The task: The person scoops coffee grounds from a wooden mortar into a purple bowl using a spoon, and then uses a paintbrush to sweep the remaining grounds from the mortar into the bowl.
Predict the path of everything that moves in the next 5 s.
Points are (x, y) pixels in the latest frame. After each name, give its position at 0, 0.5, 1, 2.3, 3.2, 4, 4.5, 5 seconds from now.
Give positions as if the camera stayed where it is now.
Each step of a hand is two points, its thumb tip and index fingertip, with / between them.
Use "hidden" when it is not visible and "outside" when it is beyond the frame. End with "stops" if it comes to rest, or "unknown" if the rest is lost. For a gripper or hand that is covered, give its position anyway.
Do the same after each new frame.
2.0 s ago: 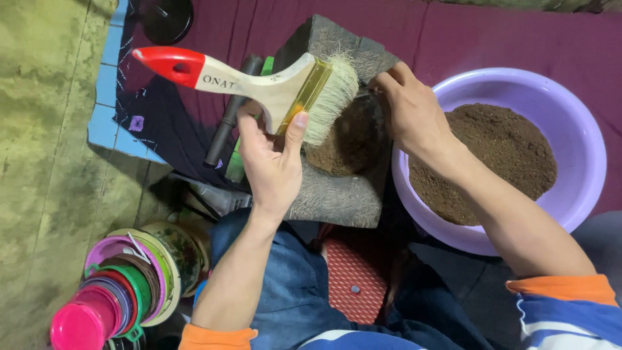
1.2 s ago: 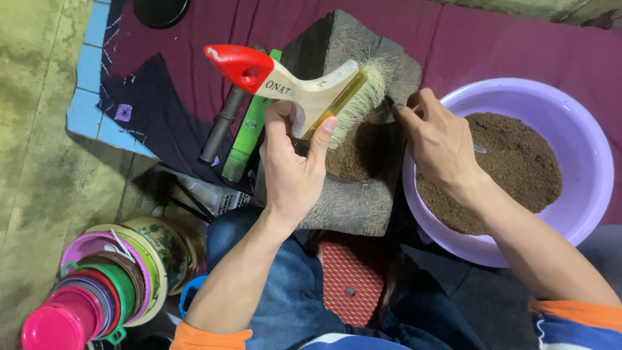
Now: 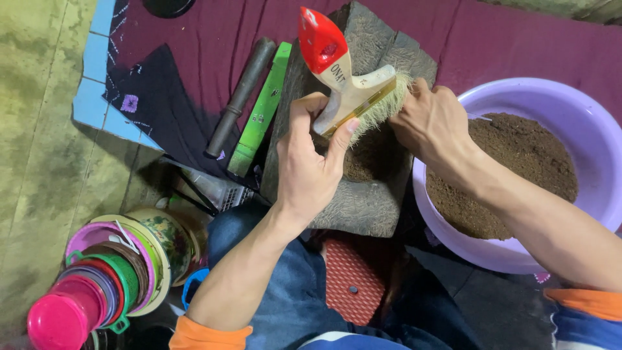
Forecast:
paintbrush with red-tipped wooden handle: (347, 89) (347, 89) (351, 85) (356, 90) (342, 80) (309, 74) (290, 75) (277, 73)
metal spoon: (432, 121) (406, 132) (373, 158) (576, 152) (426, 152) (393, 148) (380, 145) (374, 139)
left hand: (354, 120)/(328, 107) (356, 122)/(329, 107) (355, 120)/(328, 102) (367, 125)/(339, 109) (356, 122)/(329, 104) (340, 116)/(313, 99) (331, 114)/(304, 95) (312, 112)/(259, 82)
right hand: (405, 114)/(410, 114) (381, 139)/(390, 141) (383, 170)/(380, 167) (575, 158)/(571, 136) (422, 155)/(410, 146) (381, 141)/(379, 149) (360, 147)/(356, 146) (358, 137)/(352, 135)

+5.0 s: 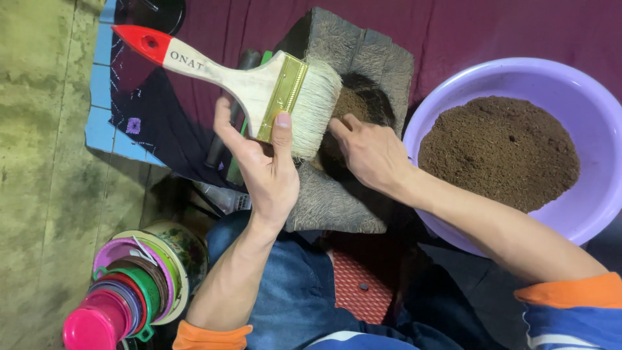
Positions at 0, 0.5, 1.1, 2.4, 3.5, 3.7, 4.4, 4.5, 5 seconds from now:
paintbrush with red-tipped wooden handle: (243, 85) (232, 87) stops
metal spoon: (360, 136) (358, 136) (356, 127) (353, 135) (369, 111) (388, 148) (397, 152) (391, 140) (391, 150)
left hand: (282, 118)/(229, 95) (283, 115)/(255, 78) (295, 115)/(288, 86) (307, 114)/(301, 97) (307, 113)/(306, 98) (308, 114)/(306, 101) stops
right hand: (343, 136)/(338, 134) (340, 135)/(337, 135) (339, 124)/(334, 122) (344, 136)/(332, 132) (359, 109)/(353, 108) (372, 146)/(363, 143) (389, 154)/(380, 144) (384, 134)/(378, 130) (384, 146)/(375, 141)

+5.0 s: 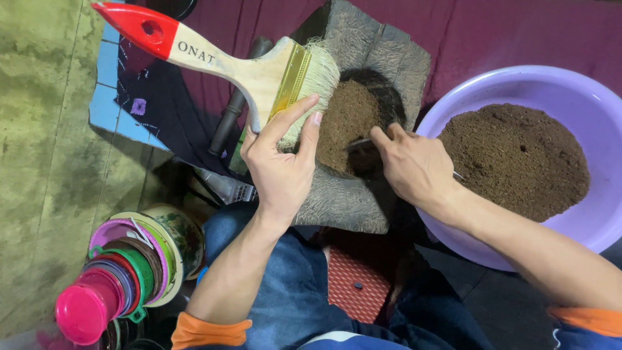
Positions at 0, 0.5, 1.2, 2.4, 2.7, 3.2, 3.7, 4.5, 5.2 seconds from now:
metal spoon: (398, 152) (364, 139) (363, 122) (393, 144) (366, 137) (374, 142) (377, 147) (367, 158) (368, 158)
right hand: (392, 148)/(382, 141) (354, 141)/(347, 139) (350, 115)/(345, 113) (382, 146)/(364, 140) (356, 132)/(344, 130) (366, 139)/(351, 138) (364, 142)/(352, 137) (362, 154)/(350, 152) (363, 155)/(353, 154)

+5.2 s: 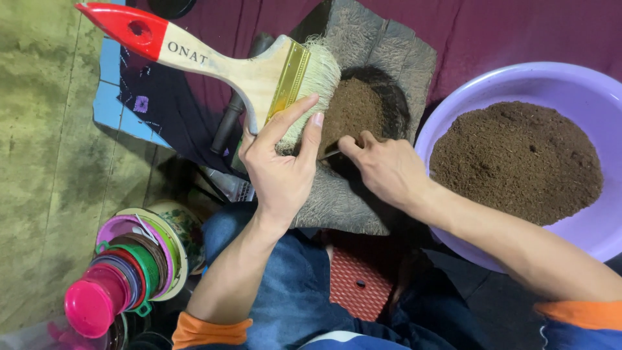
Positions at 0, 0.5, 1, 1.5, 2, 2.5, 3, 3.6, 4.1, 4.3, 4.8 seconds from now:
paintbrush with red-tipped wooden handle: (233, 73) (233, 72) (234, 72) (236, 72) (238, 69) (252, 72) (262, 74) (277, 72) (323, 83) stops
metal spoon: (369, 156) (369, 139) (375, 138) (373, 137) (435, 110) (402, 119) (398, 132) (393, 134) (551, 142) (615, 135) (442, 162)
left hand: (320, 114)/(317, 100) (318, 113)/(317, 100) (322, 114)/(319, 100) (321, 114)/(320, 101) (319, 113)/(318, 100) (325, 114)/(325, 103) (326, 117)/(327, 106) (335, 113)/(341, 108) (357, 128)/(360, 120) stops
right hand: (364, 153)/(354, 151) (363, 133)/(347, 132) (364, 136)/(345, 133) (370, 132)/(346, 135) (419, 113)/(409, 105) (381, 119)/(403, 119) (385, 138)/(387, 142) (388, 142)/(397, 150) (545, 134)/(525, 134) (578, 122)/(570, 131) (426, 163)/(410, 150)

